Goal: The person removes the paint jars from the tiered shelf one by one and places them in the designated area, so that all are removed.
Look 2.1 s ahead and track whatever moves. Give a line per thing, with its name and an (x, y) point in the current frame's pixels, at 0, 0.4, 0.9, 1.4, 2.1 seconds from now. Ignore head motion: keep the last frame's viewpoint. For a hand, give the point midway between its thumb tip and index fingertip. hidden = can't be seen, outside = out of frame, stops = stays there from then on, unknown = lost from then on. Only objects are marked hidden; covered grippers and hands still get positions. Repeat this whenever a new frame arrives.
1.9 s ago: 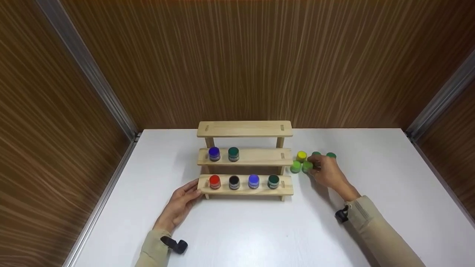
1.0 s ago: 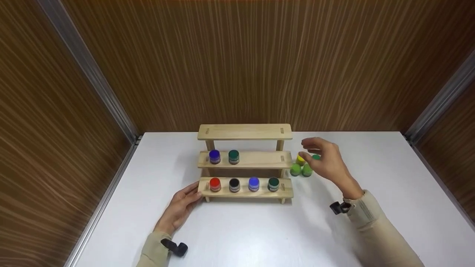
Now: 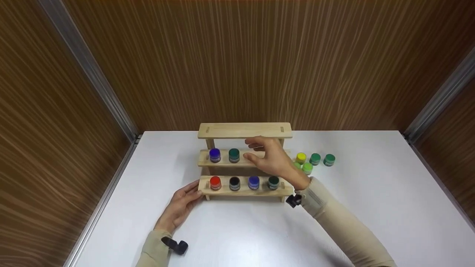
teal green paint jar: (234, 155) (234, 155) (234, 155) (234, 155) (250, 151)
right hand: (249, 147) (241, 149) (237, 152) (236, 153) (252, 148)

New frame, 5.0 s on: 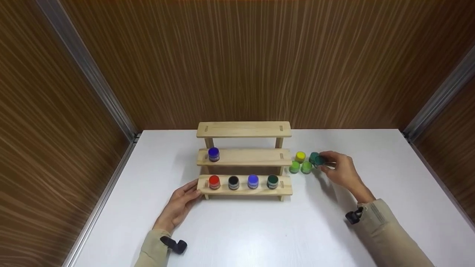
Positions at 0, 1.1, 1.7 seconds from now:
teal green paint jar: (317, 159) (319, 169) (319, 170)

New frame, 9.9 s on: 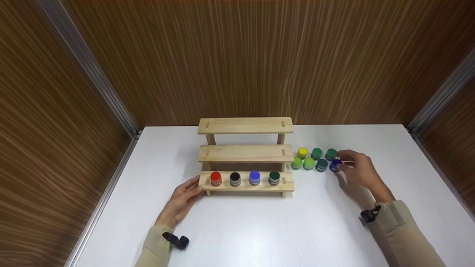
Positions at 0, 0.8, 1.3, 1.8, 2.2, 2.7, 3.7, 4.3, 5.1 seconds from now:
dark green paint jar: (275, 178) (275, 178) (275, 178) (275, 178) (275, 178) (282, 176) (300, 173) (299, 178) (298, 178)
right hand: (341, 158) (313, 160) (288, 172) (278, 175) (277, 177) (286, 173) (306, 171) (304, 174) (303, 169)

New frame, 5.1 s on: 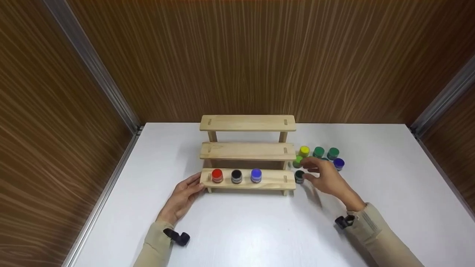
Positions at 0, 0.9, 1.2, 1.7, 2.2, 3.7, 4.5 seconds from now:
violet-blue paint jar: (256, 176) (256, 176) (256, 176) (257, 175) (274, 167) (311, 167) (312, 175)
right hand: (305, 168) (269, 169) (261, 172) (261, 174) (278, 165) (314, 164) (316, 172)

